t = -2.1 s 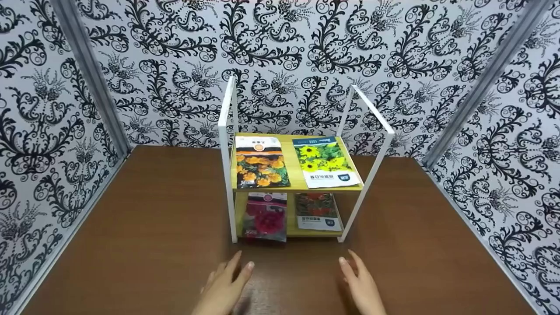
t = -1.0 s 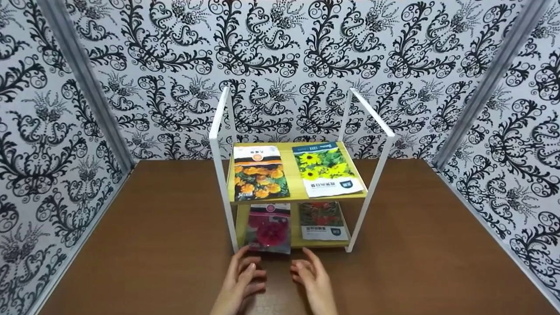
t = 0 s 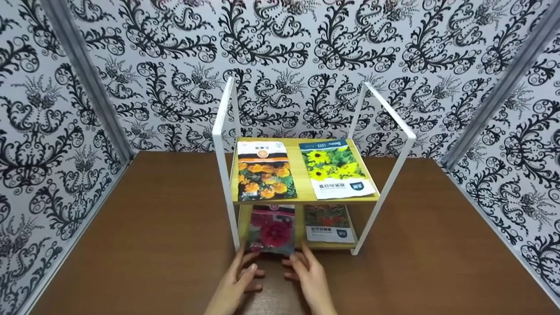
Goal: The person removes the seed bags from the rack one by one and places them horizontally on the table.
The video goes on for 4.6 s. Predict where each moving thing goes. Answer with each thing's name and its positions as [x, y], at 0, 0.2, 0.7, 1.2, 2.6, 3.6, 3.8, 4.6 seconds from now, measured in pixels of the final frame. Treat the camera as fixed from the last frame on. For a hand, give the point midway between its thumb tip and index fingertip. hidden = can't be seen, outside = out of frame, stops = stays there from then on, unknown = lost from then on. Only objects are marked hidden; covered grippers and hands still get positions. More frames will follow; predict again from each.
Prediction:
pink flower seed bag: [273, 227] [272, 228] [273, 229] [270, 236] [266, 279] [262, 295] [261, 296] [247, 296]
left hand: [251, 254] [248, 256] [247, 255] [245, 260] [239, 284] [235, 292] [234, 293] [220, 290]
right hand: [300, 249] [298, 249] [299, 247] [296, 256] [294, 281] [291, 287] [289, 287] [275, 295]

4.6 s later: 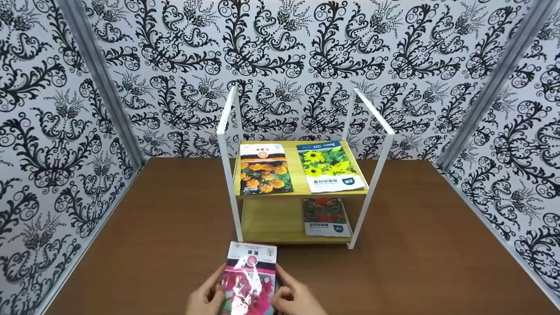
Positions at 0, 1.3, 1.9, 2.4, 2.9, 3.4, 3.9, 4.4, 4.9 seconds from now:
pink flower seed bag: [249, 283] [231, 282] [229, 284] [224, 285] [224, 287] [223, 285] [218, 283] stops
left hand: [225, 279] [208, 282] [205, 283] [201, 282] [200, 281] [192, 268] [236, 269] [270, 269] [296, 265]
right hand: [276, 283] [254, 286] [252, 286] [245, 286] [236, 286] [252, 275] [271, 269] [313, 257] [331, 243]

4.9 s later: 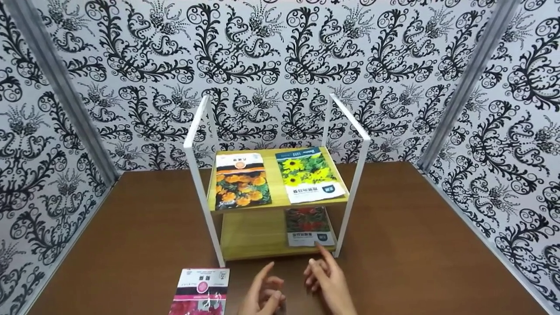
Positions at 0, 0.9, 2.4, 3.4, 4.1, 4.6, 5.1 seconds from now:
red flower seed bag: [309, 224] [309, 224] [307, 227] [302, 230] [300, 233] [297, 242] [298, 252]
left hand: [279, 279] [281, 256] [287, 252] [287, 252] [283, 253] [278, 255] [278, 264]
right hand: [315, 253] [318, 234] [325, 235] [317, 243] [323, 245] [326, 253] [324, 261]

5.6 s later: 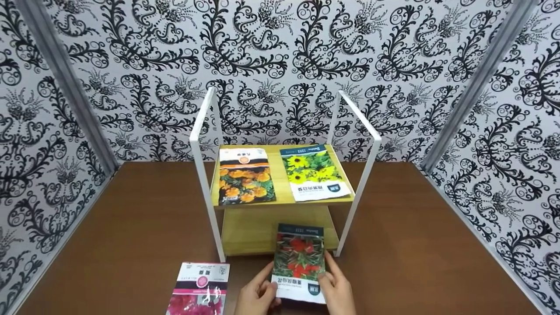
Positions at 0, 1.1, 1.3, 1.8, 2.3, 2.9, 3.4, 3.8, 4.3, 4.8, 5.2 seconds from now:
red flower seed bag: [299, 262] [290, 277] [289, 278] [283, 284] [272, 281] [260, 282] [255, 287] [254, 288] [256, 290] stops
left hand: [277, 275] [267, 286] [264, 287] [256, 286] [248, 285] [235, 288] [227, 289] [226, 288] stops
right hand: [326, 266] [316, 275] [315, 274] [308, 276] [298, 274] [287, 277] [280, 276] [280, 276] [282, 279] [284, 279] [281, 283]

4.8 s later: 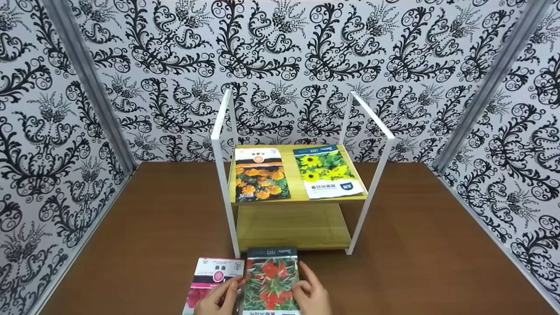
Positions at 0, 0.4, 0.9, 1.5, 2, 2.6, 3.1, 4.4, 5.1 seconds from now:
left hand: [240, 281] [239, 281] [238, 283] [238, 283] [237, 284] [237, 283] [232, 278] [237, 241] [245, 205]
right hand: [298, 275] [295, 279] [292, 279] [291, 280] [291, 280] [290, 280] [292, 278] [299, 235] [292, 203]

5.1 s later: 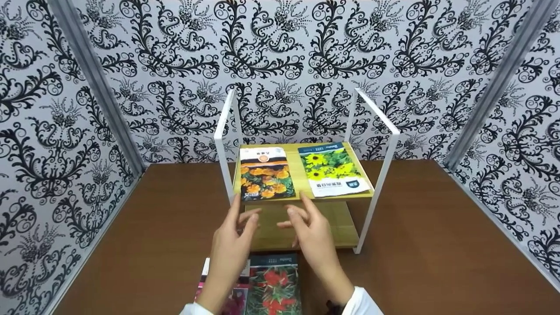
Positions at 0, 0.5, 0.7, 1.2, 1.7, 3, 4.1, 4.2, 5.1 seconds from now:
orange marigold seed bag: [266, 173] [266, 173] [263, 172] [264, 174] [265, 179] [271, 216] [284, 225] [283, 229] [295, 238]
left hand: [250, 204] [250, 198] [249, 196] [251, 200] [252, 205] [248, 214] [261, 214] [259, 214] [269, 204]
right hand: [297, 201] [289, 183] [288, 180] [289, 181] [291, 186] [300, 222] [313, 213] [312, 215] [328, 213]

